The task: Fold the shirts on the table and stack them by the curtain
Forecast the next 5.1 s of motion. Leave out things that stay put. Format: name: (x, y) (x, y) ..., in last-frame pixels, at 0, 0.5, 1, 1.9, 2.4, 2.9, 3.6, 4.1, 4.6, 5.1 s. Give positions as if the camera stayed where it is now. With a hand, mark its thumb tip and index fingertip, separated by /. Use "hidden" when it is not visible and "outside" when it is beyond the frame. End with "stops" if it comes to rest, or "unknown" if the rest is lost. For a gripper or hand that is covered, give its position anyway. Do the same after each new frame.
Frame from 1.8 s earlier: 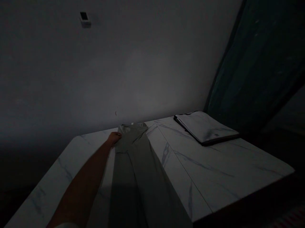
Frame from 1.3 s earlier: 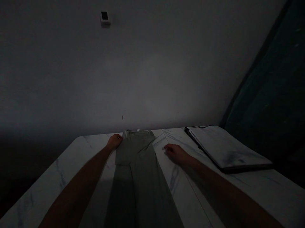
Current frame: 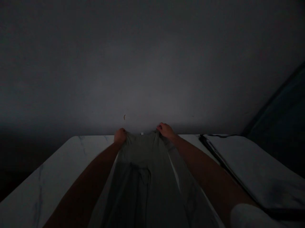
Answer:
gray-green T-shirt: (142, 177) (145, 209) outside outside outside outside (145, 185) (142, 188) (141, 191) (144, 209)
left hand: (126, 132)/(125, 132) (121, 156)/(118, 158) (114, 168)/(113, 159) outside unknown
right hand: (157, 127)/(158, 127) outside/(168, 217) outside unknown

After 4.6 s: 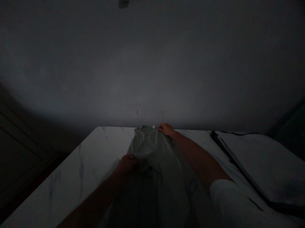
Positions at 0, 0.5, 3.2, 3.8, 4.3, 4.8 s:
gray-green T-shirt: (150, 174) (152, 184) outside (152, 169) (152, 169) (152, 173)
right hand: (158, 129)/(158, 129) (162, 135)/(161, 129) unknown

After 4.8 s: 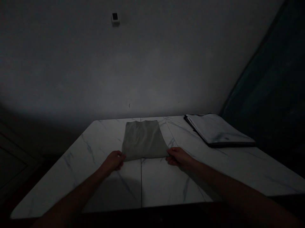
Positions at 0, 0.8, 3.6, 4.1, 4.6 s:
gray-green T-shirt: (144, 141) (145, 149) (211, 132) (211, 131) (213, 126)
stack of folded white and dark shirts: (217, 130) (217, 130) (214, 148) (215, 147) (218, 140)
right hand: (165, 149)/(168, 153) (164, 148)/(166, 144) (232, 132)/(235, 135) (231, 134)/(235, 136) (230, 128)/(230, 131)

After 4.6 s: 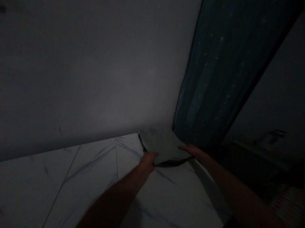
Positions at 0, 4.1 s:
gray-green T-shirt: (163, 146) (59, 173)
stack of folded white and dark shirts: (167, 163) (66, 202)
right hand: (177, 146)/(178, 147) (75, 160)/(81, 159)

